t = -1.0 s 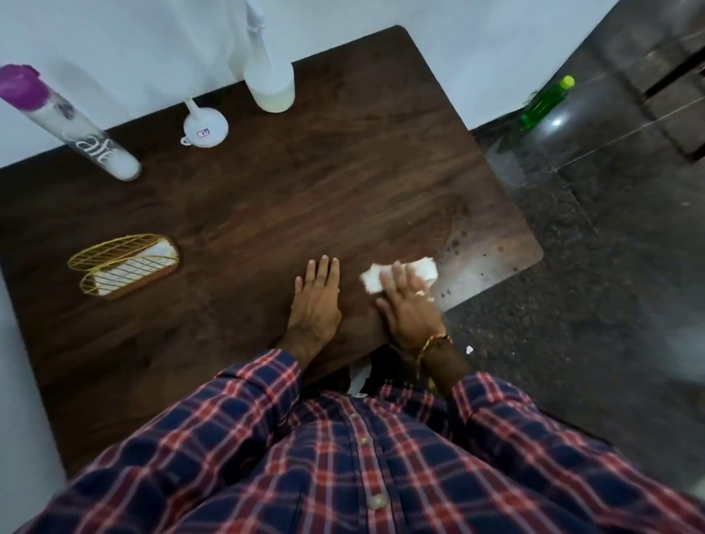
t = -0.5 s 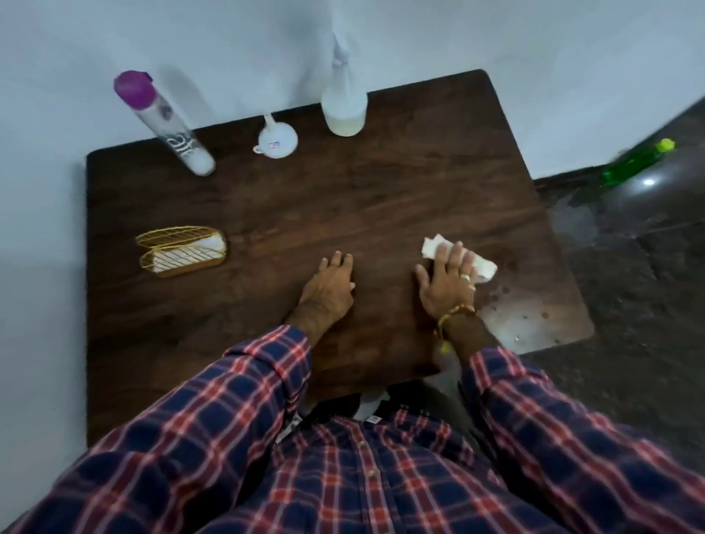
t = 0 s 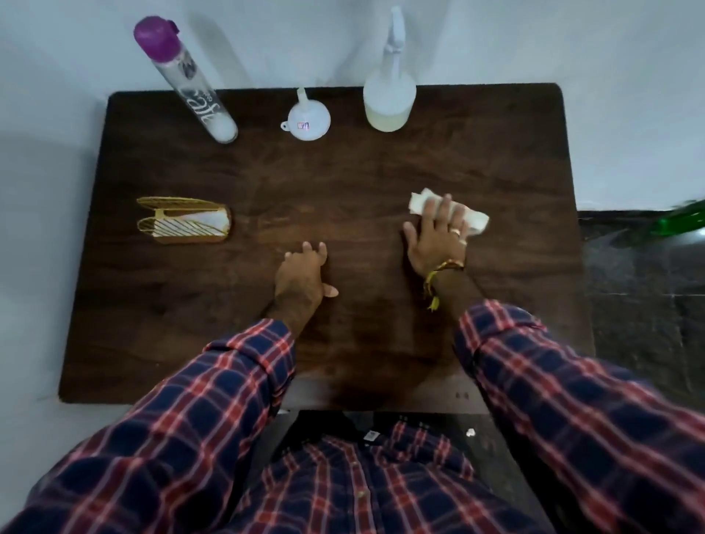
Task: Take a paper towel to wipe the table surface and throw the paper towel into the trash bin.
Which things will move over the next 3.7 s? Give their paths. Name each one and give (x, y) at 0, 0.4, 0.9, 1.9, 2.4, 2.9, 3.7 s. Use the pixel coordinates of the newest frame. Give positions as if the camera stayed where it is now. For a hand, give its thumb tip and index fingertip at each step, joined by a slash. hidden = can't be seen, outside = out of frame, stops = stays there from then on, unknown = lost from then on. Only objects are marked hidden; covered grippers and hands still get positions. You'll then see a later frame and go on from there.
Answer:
folded white paper towel: (448, 212) (426, 187) (390, 237) (342, 327) (352, 328) (526, 317) (635, 236)
left hand: (333, 291)/(320, 242) (330, 293)/(320, 245) (318, 295)/(314, 269) (297, 313)/(305, 287) (300, 324)/(308, 292) (435, 306)/(444, 276) (586, 237)/(573, 211)
right hand: (409, 229)/(435, 205) (388, 203)/(413, 180) (364, 264)/(376, 234) (351, 330)/(366, 303) (380, 334)/(388, 324) (549, 327)/(560, 318) (640, 241)/(641, 237)

